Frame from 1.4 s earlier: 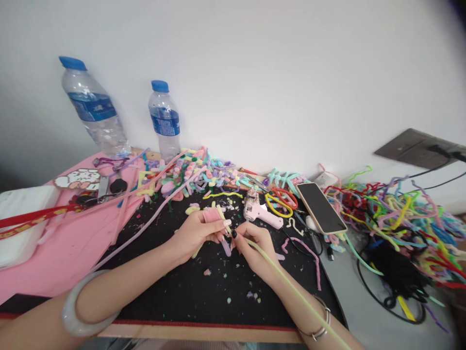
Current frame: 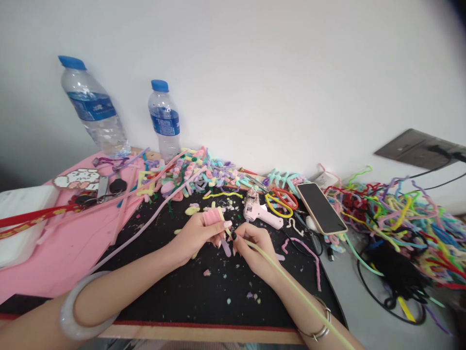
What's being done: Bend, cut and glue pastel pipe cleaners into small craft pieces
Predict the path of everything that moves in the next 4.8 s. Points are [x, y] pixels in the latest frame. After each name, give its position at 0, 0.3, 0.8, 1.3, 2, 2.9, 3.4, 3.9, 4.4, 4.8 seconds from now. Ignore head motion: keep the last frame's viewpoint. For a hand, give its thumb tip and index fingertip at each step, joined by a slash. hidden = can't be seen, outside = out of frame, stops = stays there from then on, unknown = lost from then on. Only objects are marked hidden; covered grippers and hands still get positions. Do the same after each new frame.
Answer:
pale yellow pipe cleaner: [271, 262] [271, 261] [271, 258] [273, 232] [308, 215] [301, 225] [291, 223] [281, 236] [276, 246] [270, 239]
folded pink pipe cleaner: [211, 218] [211, 218] [211, 219] [220, 254] [225, 238] [232, 253] stops
left hand: [233, 223]/[224, 234] [235, 226]/[225, 236] [233, 224]/[221, 241] [236, 283]/[224, 288] [233, 242]/[229, 239] [231, 240]/[220, 251] [235, 248]/[219, 262] [237, 265]/[226, 269] [232, 228]/[224, 240] [231, 236]/[234, 226]
right hand: [235, 237]/[237, 248] [235, 237]/[237, 247] [235, 234]/[241, 247] [226, 257]/[235, 266] [254, 218]/[256, 237] [239, 229]/[243, 245] [244, 226]/[255, 244] [229, 243]/[233, 259] [245, 228]/[253, 246] [245, 225]/[253, 242]

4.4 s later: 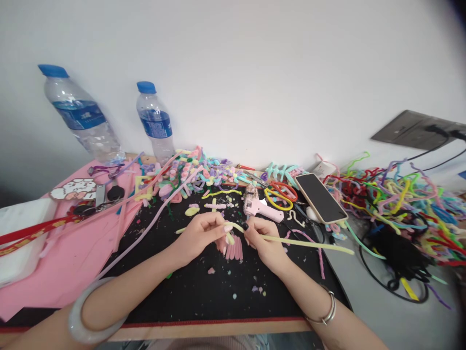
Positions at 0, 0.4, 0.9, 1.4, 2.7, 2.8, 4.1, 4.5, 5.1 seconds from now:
pale yellow pipe cleaner: [277, 239] [270, 233] [268, 234] [265, 230] [253, 240] [253, 239] [245, 227] [243, 227] [239, 234]
left hand: [232, 226]/[225, 237] [231, 233]/[234, 223] [232, 227]/[232, 225] [231, 230]/[233, 222] [230, 219]/[224, 231] [230, 219]/[223, 231] [233, 236]/[234, 243] [231, 235]/[235, 243] [234, 238]/[233, 250]
right hand: [245, 224]/[254, 242] [245, 221]/[254, 237] [242, 224]/[251, 239] [247, 219]/[254, 236] [233, 232]/[244, 246] [233, 231]/[244, 244] [244, 219]/[247, 237] [244, 219]/[248, 236] [233, 229]/[236, 244]

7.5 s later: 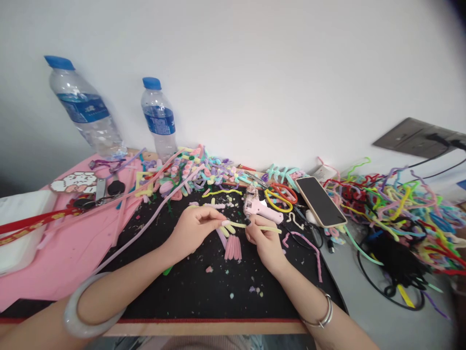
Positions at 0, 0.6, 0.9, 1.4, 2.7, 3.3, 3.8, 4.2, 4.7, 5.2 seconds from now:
pale yellow pipe cleaner: [233, 226] [233, 226] [229, 214] [221, 217] [238, 230] [237, 222] [237, 222] [231, 236] [230, 243] [228, 249]
left hand: [224, 220]/[226, 222] [225, 222]/[229, 224] [229, 220]/[228, 208] [228, 214]/[229, 221] [239, 261]/[234, 262] [232, 235]/[233, 234] [226, 224]/[224, 231] [230, 232]/[229, 243] [233, 248]/[218, 256] [234, 247]/[220, 258]
right hand: [247, 221]/[252, 239] [247, 219]/[253, 238] [255, 215]/[255, 233] [239, 225]/[246, 244] [246, 222]/[251, 241] [245, 219]/[247, 242] [245, 219]/[247, 238] [235, 229]/[238, 246] [241, 225]/[253, 241] [235, 230]/[244, 248]

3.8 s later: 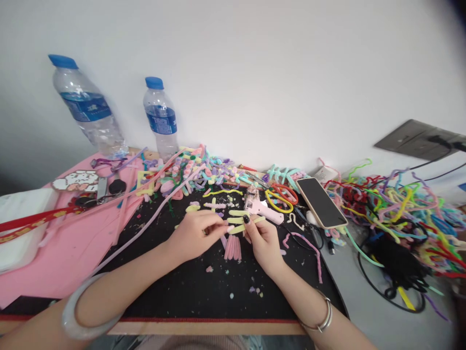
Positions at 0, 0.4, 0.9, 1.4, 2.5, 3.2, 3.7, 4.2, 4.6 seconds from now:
pale yellow pipe cleaner: [237, 222] [232, 236] [231, 243] [229, 249] [229, 232] [231, 228] [233, 225] [249, 248] [251, 237]
left hand: [227, 224]/[224, 231] [230, 232]/[229, 243] [233, 248]/[219, 256] [234, 247]/[220, 258] [227, 225]/[228, 226] [230, 224]/[229, 224] [232, 223]/[231, 220] [209, 197]/[214, 205] [198, 185]/[204, 192]
right hand: [246, 219]/[247, 239] [235, 229]/[238, 246] [242, 225]/[253, 241] [236, 230]/[245, 248] [240, 224]/[235, 230] [238, 227]/[233, 225] [244, 223]/[242, 223] [240, 231]/[233, 235] [250, 218]/[243, 219]

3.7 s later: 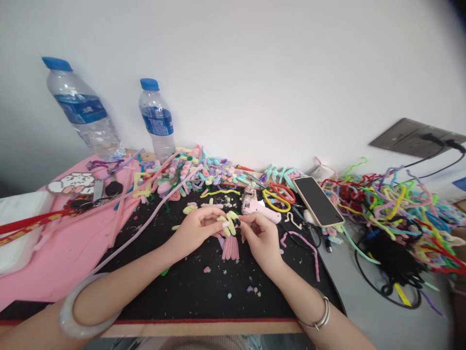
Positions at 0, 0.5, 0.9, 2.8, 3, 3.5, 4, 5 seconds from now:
pale yellow pipe cleaner: [229, 225] [246, 247] [249, 236] stops
purple pipe cleaner: hidden hidden hidden [131, 163] [136, 165] [122, 141] [147, 137] [289, 240]
left hand: [229, 223]/[228, 220] [205, 198]/[210, 205] [194, 186]/[200, 193] [132, 172]/[131, 169] [133, 169]/[130, 168] [117, 137]/[122, 135] [100, 107]/[115, 113] [228, 245]/[230, 246]
right hand: [240, 222]/[239, 223] [237, 231]/[230, 235] [247, 217]/[240, 219] [254, 215]/[248, 223] [254, 216]/[248, 224] [253, 216]/[247, 224] [245, 223]/[241, 224] [268, 219]/[255, 205]

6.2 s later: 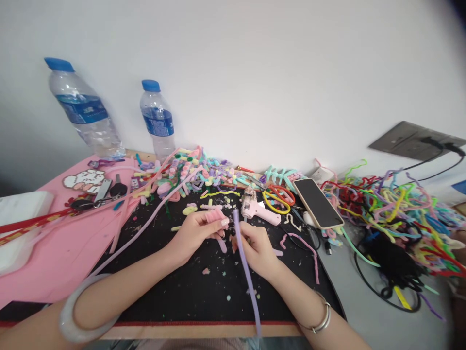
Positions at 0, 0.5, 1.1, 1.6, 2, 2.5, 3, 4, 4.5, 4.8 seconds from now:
folded pink pipe cleaner: [214, 217] [207, 208] [209, 209] [215, 217] [214, 217] [213, 216] [213, 217] [212, 218] [218, 236] [218, 253]
purple pipe cleaner: [246, 270] [235, 277] [252, 249] [248, 258] [247, 258] [255, 271] [260, 276] [268, 256] [261, 226] [244, 231]
left hand: [227, 220]/[226, 226] [220, 210]/[217, 217] [222, 212]/[222, 215] [229, 222]/[227, 225] [228, 223]/[224, 229] [228, 221]/[224, 231] [230, 225]/[224, 233] [229, 225]/[224, 235] [236, 248]/[225, 260] [232, 280]/[215, 287]
right hand: [235, 232]/[236, 246] [228, 252]/[227, 251] [238, 222]/[239, 221] [231, 231]/[233, 234] [230, 233]/[232, 238] [228, 242]/[230, 246] [233, 239]/[231, 249] [231, 236]/[236, 249] [236, 232]/[243, 250] [224, 260]/[236, 268]

